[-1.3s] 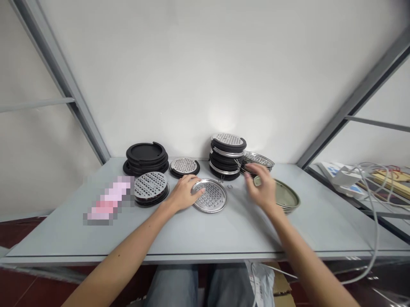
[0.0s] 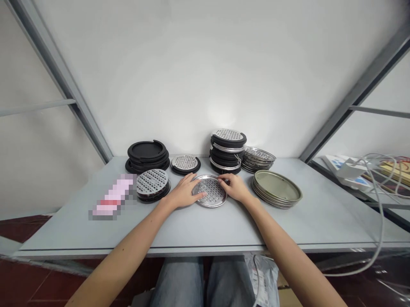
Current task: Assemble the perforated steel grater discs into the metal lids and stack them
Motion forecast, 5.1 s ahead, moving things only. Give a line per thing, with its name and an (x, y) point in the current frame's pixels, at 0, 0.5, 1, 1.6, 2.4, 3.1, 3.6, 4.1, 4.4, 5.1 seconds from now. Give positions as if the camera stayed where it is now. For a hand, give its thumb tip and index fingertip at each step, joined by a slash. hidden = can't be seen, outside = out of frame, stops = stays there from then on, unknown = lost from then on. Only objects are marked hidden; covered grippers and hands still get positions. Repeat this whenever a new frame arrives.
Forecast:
left hand: (205, 194)/(202, 180) (203, 193)/(201, 182) (203, 192)/(203, 181) (206, 206)/(205, 179) (205, 216)/(206, 180) (208, 201)/(201, 174) (207, 201)/(201, 176) (206, 206)/(202, 179) unknown
right hand: (220, 180)/(216, 179) (227, 176)/(223, 176) (229, 181)/(226, 180) (224, 181)/(222, 179) (224, 179)/(223, 180) (220, 182)/(215, 182) (218, 187)/(216, 186) (220, 189)/(219, 189) (222, 190)/(220, 191) (221, 184)/(220, 186)

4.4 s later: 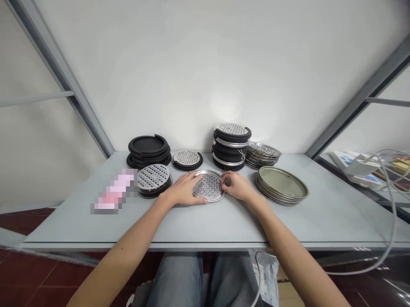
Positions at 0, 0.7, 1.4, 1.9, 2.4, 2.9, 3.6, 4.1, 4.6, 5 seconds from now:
perforated steel disc: (208, 186) (210, 186) (216, 192) (217, 187) (217, 187) (217, 188) (211, 191) stops
shallow steel lid: (208, 187) (210, 187) (216, 194) (217, 188) (217, 188) (217, 189) (211, 192) stops
right hand: (224, 186)/(223, 187) (224, 180)/(223, 182) (223, 174)/(220, 175) (227, 172)/(224, 172) (226, 175)/(223, 175) (225, 176)/(223, 176) (217, 178)/(215, 179) (217, 178)/(215, 179) (217, 177)/(215, 179) (219, 175)/(217, 176)

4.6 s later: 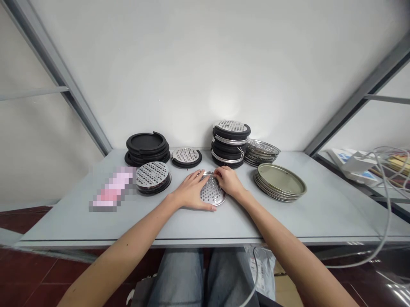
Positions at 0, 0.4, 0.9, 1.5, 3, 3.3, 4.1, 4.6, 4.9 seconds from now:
left hand: (213, 212)/(211, 175) (214, 212)/(211, 176) (213, 212)/(209, 174) (213, 212)/(211, 175) (213, 212)/(210, 175) (214, 213)/(211, 174) (212, 212)/(210, 174) (210, 213)/(210, 174) (206, 208)/(205, 171)
right hand: (216, 174)/(214, 176) (218, 173)/(216, 174) (215, 176)/(212, 177) (215, 175)/(214, 177) (216, 174)/(215, 176) (214, 175)/(214, 177) (216, 174)/(215, 176) (224, 172)/(224, 173) (222, 171)/(219, 171)

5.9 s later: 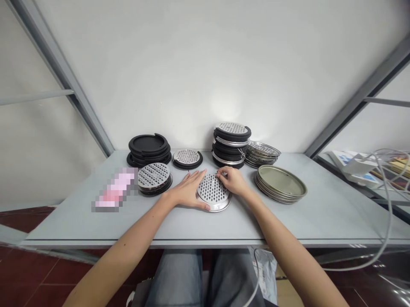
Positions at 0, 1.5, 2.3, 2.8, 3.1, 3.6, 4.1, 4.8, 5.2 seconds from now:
perforated steel disc: (212, 188) (189, 166) (156, 172) stops
shallow steel lid: (215, 203) (216, 187) (216, 187) (216, 187) (218, 187) (215, 188) (211, 177) (294, 171) (283, 178)
left hand: (210, 211)/(207, 170) (199, 183)/(181, 148) (167, 179)/(147, 157) (192, 190)/(191, 167) (220, 210)/(213, 172) (214, 207)/(208, 170) (209, 185)/(200, 166) (198, 169)/(207, 170) (200, 170)/(209, 175)
right hand: (219, 175)/(216, 177) (233, 160)/(225, 161) (225, 166)/(221, 168) (231, 164)/(228, 165) (226, 175)/(220, 170) (219, 179)/(217, 176) (219, 184)/(216, 177) (287, 184)/(284, 182) (271, 185)/(268, 183)

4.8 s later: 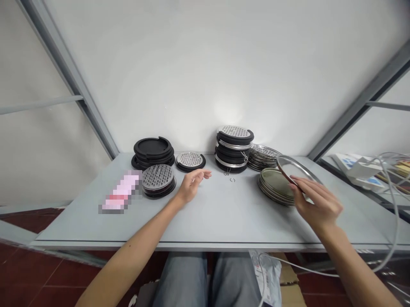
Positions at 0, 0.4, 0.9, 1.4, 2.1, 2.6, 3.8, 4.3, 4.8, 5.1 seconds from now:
shallow steel lid: (299, 175) (288, 182) (291, 184) stops
round black holder: (191, 166) (191, 166) (191, 166) (191, 166) (193, 164) (200, 172) (208, 171) (212, 172) (217, 174) (220, 176)
steel lid with perforated disc: (190, 159) (190, 159) (190, 159) (190, 159) (191, 159) (198, 165) (208, 167) (209, 163) (210, 159) (214, 171)
left hand: (203, 173)/(211, 173) (205, 173)/(213, 178) (212, 184)/(214, 184) (210, 187)/(213, 184) (203, 179)/(199, 164) (201, 181)/(203, 169) (206, 171)/(204, 168) (207, 175)/(203, 166) (205, 171)/(207, 165) (211, 179)/(213, 173)
right hand: (291, 187)/(288, 185) (275, 188)/(272, 186) (224, 182)/(224, 182) (221, 176)/(221, 177) (222, 174)/(219, 173) (223, 175)/(220, 174) (221, 179)/(220, 162) (221, 178)/(218, 169) (231, 169)/(228, 161) (228, 174)/(229, 164)

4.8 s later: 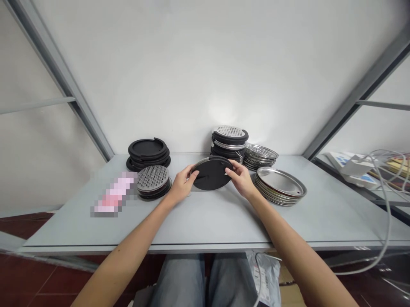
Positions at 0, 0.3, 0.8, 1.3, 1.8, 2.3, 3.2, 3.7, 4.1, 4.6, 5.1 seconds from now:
round black holder: (211, 174) (214, 176) (213, 176) (215, 177) (242, 160) (238, 161) (204, 178) (202, 176) (205, 175) (209, 174) (208, 174)
steel lid with perforated disc: (204, 159) (208, 171) (207, 170) (209, 168) (202, 163) (204, 177) (206, 190) stops
left hand: (198, 171)/(201, 165) (205, 179)/(207, 173) (207, 181)/(204, 174) (206, 177)/(206, 171) (193, 170)/(193, 162) (205, 189)/(208, 182) (200, 178)/(198, 171) (203, 190)/(208, 182) (202, 185)/(206, 179) (205, 185)/(209, 169) (205, 181)/(208, 175)
right hand: (225, 169)/(222, 161) (222, 174)/(222, 164) (224, 171)/(223, 162) (227, 169)/(226, 161) (259, 154)/(256, 149) (253, 156)/(254, 150) (214, 182)/(210, 178) (221, 184)/(211, 180) (225, 179)/(218, 164) (224, 174)/(223, 165) (216, 180)/(216, 170)

